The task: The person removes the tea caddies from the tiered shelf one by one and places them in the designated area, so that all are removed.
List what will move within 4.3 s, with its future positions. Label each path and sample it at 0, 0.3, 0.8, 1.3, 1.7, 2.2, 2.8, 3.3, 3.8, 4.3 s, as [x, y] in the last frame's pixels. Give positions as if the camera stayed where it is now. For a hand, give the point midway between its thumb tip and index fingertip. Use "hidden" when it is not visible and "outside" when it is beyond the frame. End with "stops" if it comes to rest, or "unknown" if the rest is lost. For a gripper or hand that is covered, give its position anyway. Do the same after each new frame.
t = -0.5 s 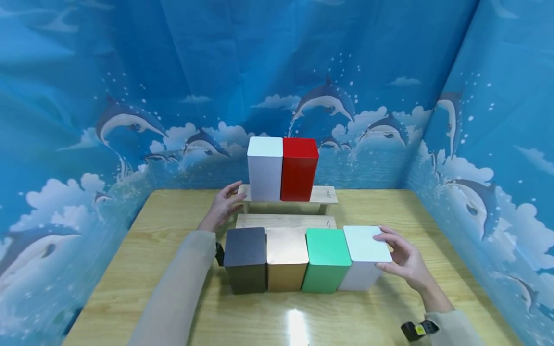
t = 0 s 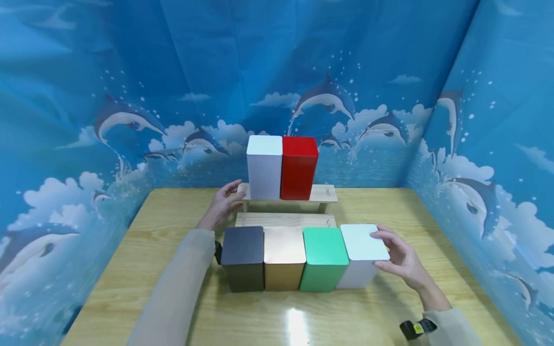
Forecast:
right hand: [375, 249] [382, 244] [389, 231] [387, 219] [380, 208] [362, 191] [344, 168] [328, 152] [318, 149] [311, 151]

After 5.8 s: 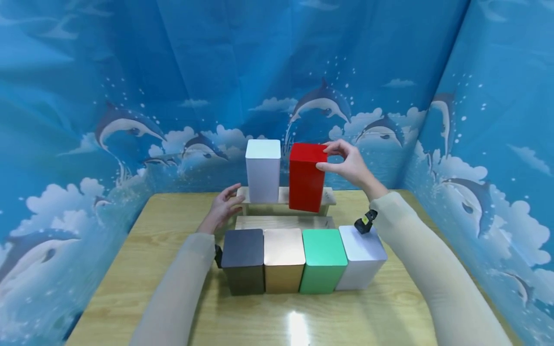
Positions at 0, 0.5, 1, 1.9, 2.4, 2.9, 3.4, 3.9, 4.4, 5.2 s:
red tea caddy: [307, 177] [317, 174] [332, 176] [364, 183] [383, 197] [395, 218] [402, 238] [402, 248] [401, 252] [398, 255]
right hand: [322, 157] [335, 154] [349, 158] [383, 171] [404, 185] [415, 205] [420, 224] [420, 236] [421, 244] [416, 249]

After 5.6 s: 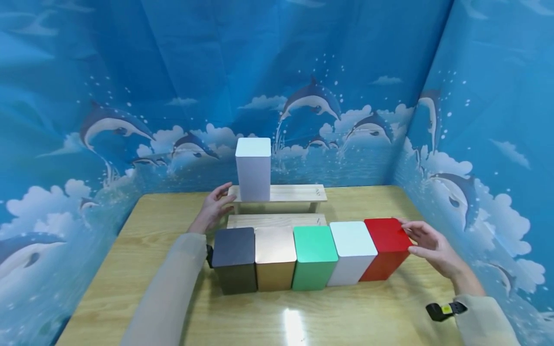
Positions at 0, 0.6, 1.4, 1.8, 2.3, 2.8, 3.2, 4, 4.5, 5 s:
right hand: [406, 238] [409, 226] [403, 205] [391, 195] [366, 186] [342, 178] [320, 173] [303, 168] [286, 160] [272, 150]

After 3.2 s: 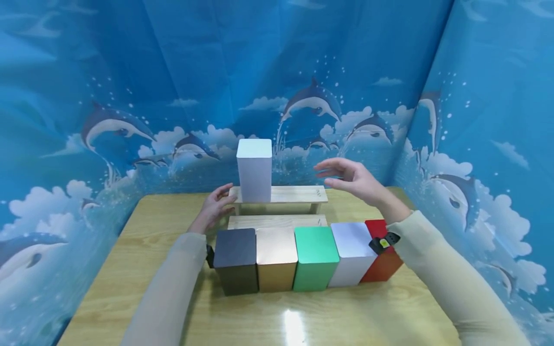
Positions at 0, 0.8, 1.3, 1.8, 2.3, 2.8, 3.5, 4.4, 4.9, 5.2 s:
white tea caddy: [255, 170] [255, 170] [255, 170] [255, 170] [254, 170] [254, 170] [259, 173] [261, 177] [270, 172] [280, 172]
right hand: [321, 174] [304, 169] [288, 161] [274, 151] [264, 150] [263, 153] [265, 155] [270, 161] [280, 155] [291, 155]

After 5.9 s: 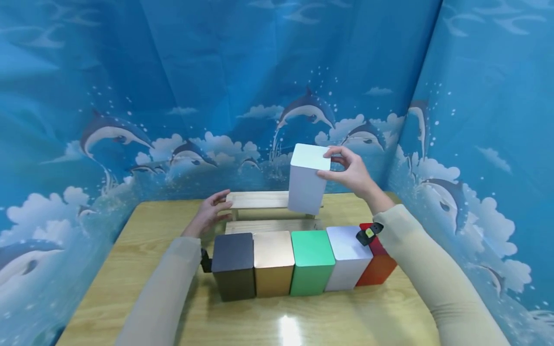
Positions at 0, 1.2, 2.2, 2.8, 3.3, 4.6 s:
white tea caddy: [309, 179] [351, 184] [390, 190] [408, 201] [419, 222] [418, 253]
right hand: [322, 164] [369, 171] [410, 183] [427, 197] [438, 216] [436, 241]

